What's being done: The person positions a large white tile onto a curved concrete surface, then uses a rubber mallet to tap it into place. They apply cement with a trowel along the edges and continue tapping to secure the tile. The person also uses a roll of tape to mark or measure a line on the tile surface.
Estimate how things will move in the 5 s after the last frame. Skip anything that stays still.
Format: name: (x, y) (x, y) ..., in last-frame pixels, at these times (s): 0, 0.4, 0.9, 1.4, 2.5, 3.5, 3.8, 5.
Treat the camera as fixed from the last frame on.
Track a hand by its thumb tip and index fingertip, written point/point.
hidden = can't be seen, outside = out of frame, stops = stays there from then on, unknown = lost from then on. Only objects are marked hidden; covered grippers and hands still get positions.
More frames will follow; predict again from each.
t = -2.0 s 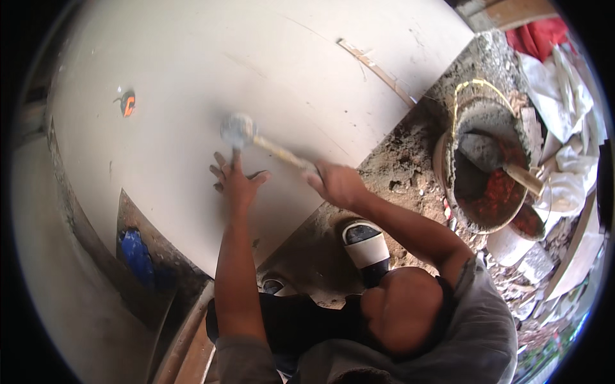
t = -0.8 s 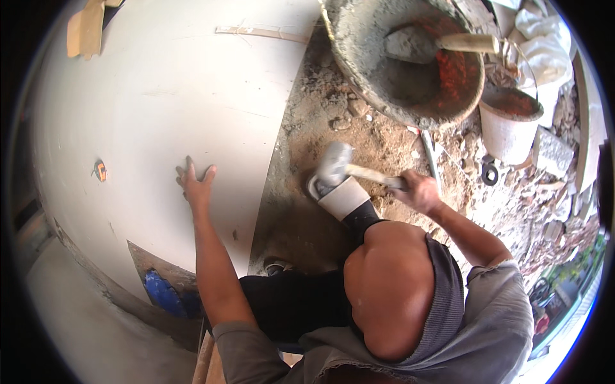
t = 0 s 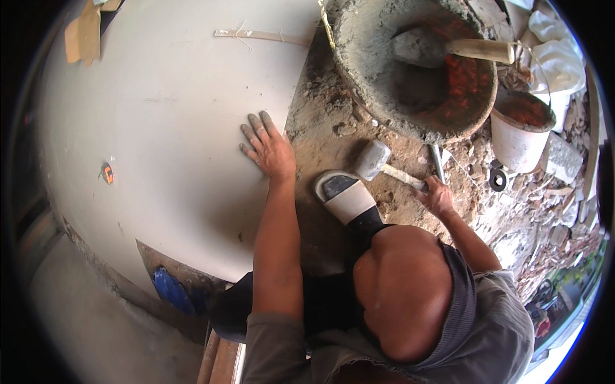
left hand: (286, 132)/(261, 113) (289, 145)/(261, 117) (288, 139)/(262, 116) (290, 131)/(260, 114) (301, 96)/(271, 81) (332, 104)/(326, 91) (304, 141)/(294, 123) (288, 128)/(261, 109)
right hand: (411, 192)/(425, 189) (410, 190)/(424, 186) (410, 190)/(424, 185) (409, 189)/(423, 186) (410, 190)/(422, 184) (411, 193)/(422, 185) (411, 192)/(424, 187) (407, 185)/(416, 176)

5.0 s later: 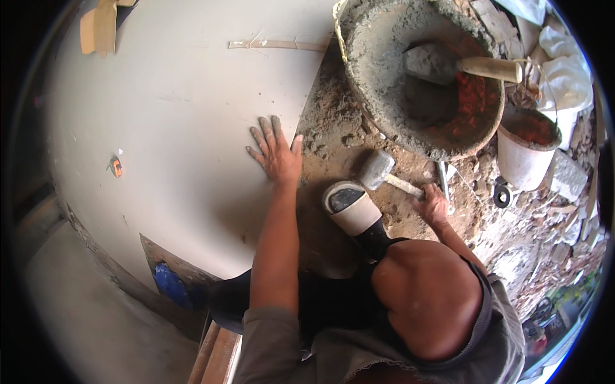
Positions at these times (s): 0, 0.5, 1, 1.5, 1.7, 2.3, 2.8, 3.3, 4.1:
rubber mallet with wooden handle: (394, 180) (394, 180) (392, 185) (378, 184) stops
cement trowel with wooden handle: (453, 64) (453, 64) (453, 64) (444, 51) (456, 46) (330, 197) (276, 268) (286, 235) (262, 256)
left hand: (298, 136)/(272, 116) (287, 146)/(263, 125) (235, 171)/(214, 159) (179, 282)/(167, 279) (191, 292)/(179, 289) (171, 293)/(165, 286) (164, 301)/(160, 293) (165, 303)/(161, 295) (172, 325)/(166, 309)
right hand: (411, 198)/(421, 189) (412, 198)/(421, 189) (423, 198)/(432, 180) (477, 50)/(475, 36) (482, 53)/(472, 34) (371, 218)/(358, 202) (291, 280)/(285, 273) (306, 245)/(297, 237) (274, 271)/(273, 258)

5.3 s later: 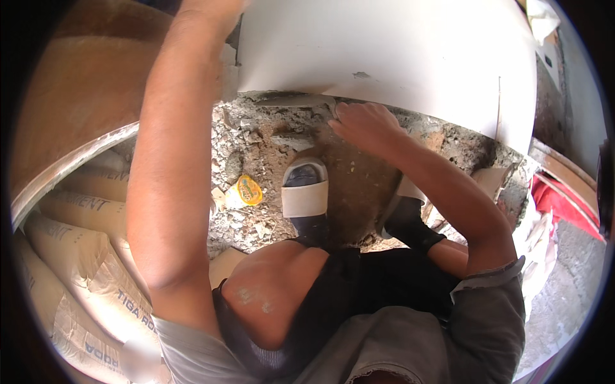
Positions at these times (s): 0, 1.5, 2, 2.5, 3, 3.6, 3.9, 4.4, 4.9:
cement trowel with wooden handle: (309, 100) (400, 127) (456, 138) (409, 120) (390, 115) (477, 154) (461, 81) outside outside
left hand: outside (328, 50)/(316, 33) (293, 56)/(278, 39) (287, 65)/(272, 46) (276, 59)/(261, 42) (290, 58)/(277, 36) (236, 274)/(148, 242) (159, 249)/(89, 234) (229, 214)/(153, 202)
right hand: (340, 127)/(349, 118) (415, 148)/(424, 149) (466, 157)/(472, 157) (417, 135)/(426, 142) (417, 137)/(423, 137) (474, 163)/(479, 165) (477, 115)/(483, 110) outside outside

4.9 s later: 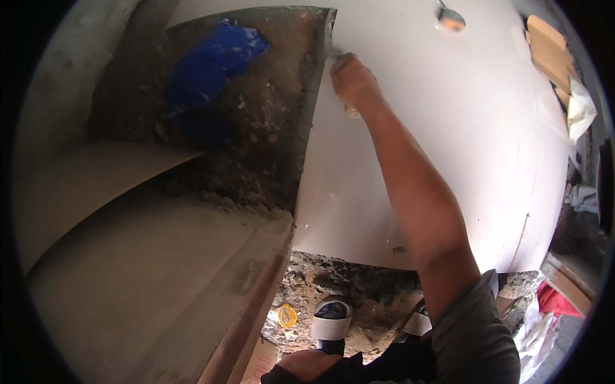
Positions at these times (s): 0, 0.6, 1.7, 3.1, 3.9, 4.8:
cement trowel with wooden handle: (332, 48) (324, 46) (312, 82) (280, 96) (408, 322) (436, 295)
left hand: outside/(247, 380) outside/(236, 374) outside/(223, 370) outside/(202, 378) outside (383, 281)/(381, 257)
right hand: (334, 71)/(343, 69) (339, 77)/(346, 69) (318, 121)/(328, 105) (308, 117)/(302, 105) (418, 345)/(422, 337) (425, 320)/(428, 316)

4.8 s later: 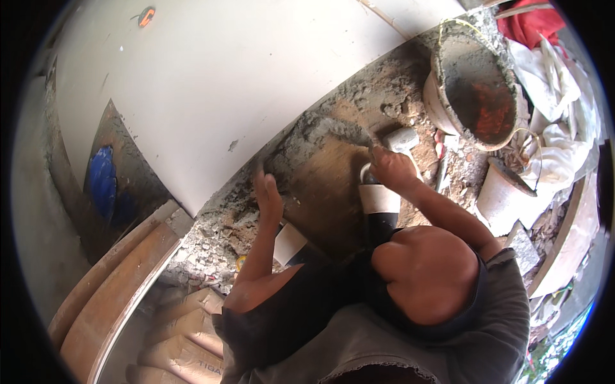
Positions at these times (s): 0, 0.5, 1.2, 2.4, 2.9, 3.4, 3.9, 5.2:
cement trowel with wooden handle: (354, 134) (312, 184) (521, 108) (297, 195) (498, 122) (503, 92) (468, 109) (408, 146)
left hand: (270, 175)/(260, 162) (259, 180)/(259, 175) (472, 133)/(452, 102) (257, 214)/(256, 214) (487, 136)/(471, 98) (382, 126)/(375, 124) (402, 165)/(399, 154) (315, 299)/(323, 223)
right hand: (373, 165)/(377, 159) (338, 204)/(339, 198) (524, 158)/(526, 156) (324, 204)/(328, 196) (508, 165)/(510, 154) (521, 131)/(522, 128) (488, 124)/(488, 129) (424, 171)/(427, 175)

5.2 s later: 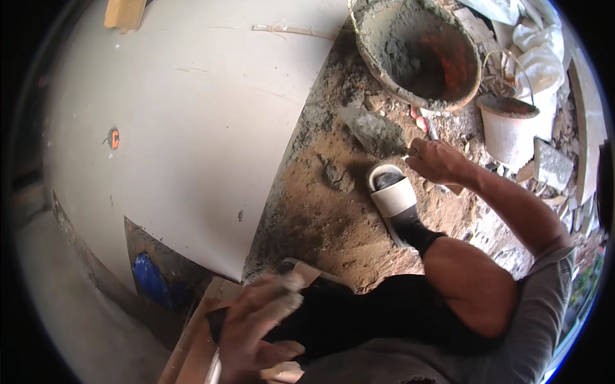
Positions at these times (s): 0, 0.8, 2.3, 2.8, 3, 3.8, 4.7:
cement trowel with wooden handle: (386, 139) (331, 130) (292, 226) (292, 234) (315, 244) (283, 227) (313, 163)
left hand: (317, 331)/(301, 276) (314, 376)/(308, 344) (321, 382)/(323, 357) outside/(330, 372) outside/(338, 375) outside/(329, 381) (345, 376)/(346, 361)
right hand: (411, 156)/(418, 155) (339, 148)/(340, 155) (301, 251)/(311, 252) (303, 257)/(315, 257) (337, 260)/(343, 251) (308, 232)/(319, 226) (334, 167)/(348, 158)

